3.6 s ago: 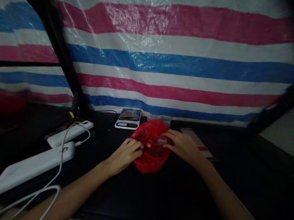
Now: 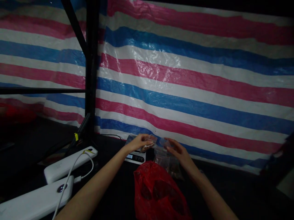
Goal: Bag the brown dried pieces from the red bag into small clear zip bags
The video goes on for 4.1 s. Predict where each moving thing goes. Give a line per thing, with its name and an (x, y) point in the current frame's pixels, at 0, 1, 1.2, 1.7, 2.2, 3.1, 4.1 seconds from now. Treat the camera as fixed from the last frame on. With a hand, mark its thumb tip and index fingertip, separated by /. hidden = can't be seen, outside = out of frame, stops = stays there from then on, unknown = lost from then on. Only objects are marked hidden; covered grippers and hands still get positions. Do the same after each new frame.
red plastic bag: (158, 193) (158, 193) (158, 193) (162, 216) (155, 215) (153, 204) (148, 195)
small clear plastic cup: (164, 143) (159, 153) (164, 170) (169, 202) (162, 197) (163, 186) (161, 185)
small clear zip bag of brown pieces: (147, 144) (138, 139) (139, 143) (138, 145) stops
left hand: (153, 143)/(156, 139) (143, 140)/(143, 134) (145, 149)/(146, 139) (162, 198)/(167, 174) (155, 197)/(153, 186) (155, 184)/(150, 176) (138, 174)/(150, 158)
right hand: (167, 146)/(165, 139) (164, 155)/(159, 145) (169, 177)/(165, 166) (176, 210)/(170, 199) (165, 206)/(161, 194) (165, 195)/(163, 182) (165, 194)/(160, 179)

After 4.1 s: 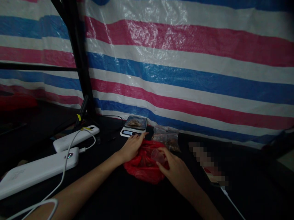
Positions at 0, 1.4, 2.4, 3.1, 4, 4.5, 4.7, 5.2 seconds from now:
small clear plastic cup: (157, 156) (160, 154) (161, 162) (163, 159) (160, 163) (161, 158) (162, 160) (161, 162)
left hand: (136, 147)/(148, 134) (148, 153)/(151, 143) (151, 152)/(149, 153) (154, 147)/(150, 148) (151, 150)/(149, 154) (150, 160)/(151, 154) (142, 168)/(144, 163) (141, 166)/(141, 165)
right hand: (160, 163)/(157, 151) (163, 161)/(160, 152) (165, 167)/(159, 158) (164, 163)/(160, 156) (162, 167)/(158, 158) (160, 165)/(158, 154) (161, 167)/(158, 156) (162, 166)/(158, 157)

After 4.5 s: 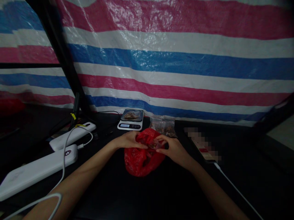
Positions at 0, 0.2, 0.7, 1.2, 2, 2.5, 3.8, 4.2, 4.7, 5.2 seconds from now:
small clear plastic cup: (158, 145) (159, 146) (158, 147) (156, 145) (159, 145) (156, 146) (147, 114) (139, 106) (133, 99) (168, 152)
small clear zip bag of brown pieces: (132, 116) (132, 116) (132, 116) (132, 116) (132, 116) (132, 116) (134, 114) (134, 112) (131, 109) (132, 114)
left hand: (147, 147)/(148, 142) (139, 155)/(142, 150) (139, 153)/(139, 152) (147, 145)/(145, 147) (142, 150)/(138, 150) (149, 147)/(147, 148) (137, 121)/(137, 108) (138, 112)/(140, 111) (132, 104)/(136, 102) (136, 118)/(137, 113)
right hand: (158, 150)/(155, 141) (158, 152)/(155, 143) (159, 152)/(155, 144) (159, 149)/(156, 143) (161, 148)/(156, 142) (159, 151)/(154, 144) (149, 117)/(148, 112) (141, 111)/(139, 105) (138, 99)/(131, 96) (171, 158)/(167, 148)

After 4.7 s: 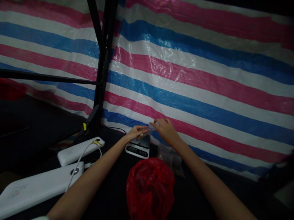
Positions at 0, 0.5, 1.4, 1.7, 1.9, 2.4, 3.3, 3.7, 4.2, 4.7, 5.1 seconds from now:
red plastic bag: (150, 189) (150, 189) (145, 199) (142, 195) (146, 191) (146, 189) (162, 206) stops
small clear plastic cup: (152, 127) (180, 195) (187, 199) (189, 200) stops
small clear zip bag of brown pieces: (143, 134) (146, 141) (142, 141) (142, 141) (142, 141) (142, 141) (141, 139) (137, 140) (129, 150) (133, 159) (130, 156)
left hand: (147, 131)/(149, 128) (152, 148)/(152, 141) (128, 212)/(119, 208) (139, 203)/(147, 183) (123, 208)/(138, 179) unknown
right hand: (155, 128)/(150, 124) (184, 204)/(179, 189) (173, 200)/(170, 198) (157, 203)/(151, 184) (162, 207)/(152, 184) (159, 201)/(150, 180) (157, 155)/(153, 146) (144, 144)/(143, 138) (138, 148)/(135, 145) (145, 155)/(144, 154) (142, 156)/(143, 152)

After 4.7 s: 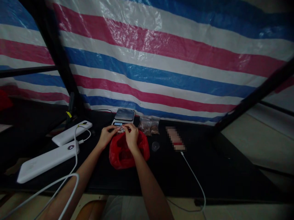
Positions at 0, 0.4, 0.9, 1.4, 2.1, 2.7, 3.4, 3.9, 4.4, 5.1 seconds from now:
small clear zip bag of brown pieces: (120, 130) (117, 129) (116, 129) (117, 132) (119, 133) (119, 134) (119, 137) (119, 133) (149, 123) (148, 127)
left hand: (120, 129)/(119, 129) (114, 125)/(115, 126) (111, 124)/(114, 125) (111, 124)/(114, 125) (114, 126)/(116, 127) (117, 127)/(118, 127) (120, 129)/(120, 129) (116, 126)/(117, 128) (104, 122)/(114, 125) (121, 158)/(125, 149)
right hand: (124, 127)/(123, 127) (121, 128)/(122, 125) (121, 129)/(120, 128) (123, 127)/(126, 124) (123, 127)/(123, 128) (123, 128)/(123, 127) (122, 129)/(122, 129) (124, 127)/(123, 128) (155, 112)/(155, 113) (145, 157)/(138, 142)

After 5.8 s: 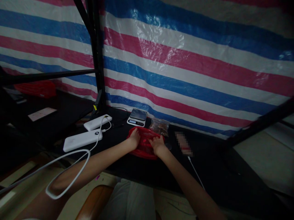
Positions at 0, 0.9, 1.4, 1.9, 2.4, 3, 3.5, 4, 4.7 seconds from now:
small clear zip bag of brown pieces: (159, 127) (159, 127) (145, 117) (146, 119) (154, 129) (149, 130) (151, 135) (148, 131) (143, 142)
left hand: (141, 142)/(145, 139) (132, 123)/(133, 125) (141, 116)/(140, 117) (144, 119)/(142, 122) (159, 129)/(156, 131) (147, 127)/(146, 129) (152, 132)/(150, 134) (144, 125)/(147, 128) (145, 133)/(146, 130)
right hand: (154, 154)/(148, 141) (162, 126)/(165, 127) (151, 115)/(149, 112) (153, 117)/(153, 114) (154, 123)/(153, 133) (151, 128)/(153, 137) (150, 130)/(148, 130) (150, 135)/(149, 129) (148, 137)/(147, 133)

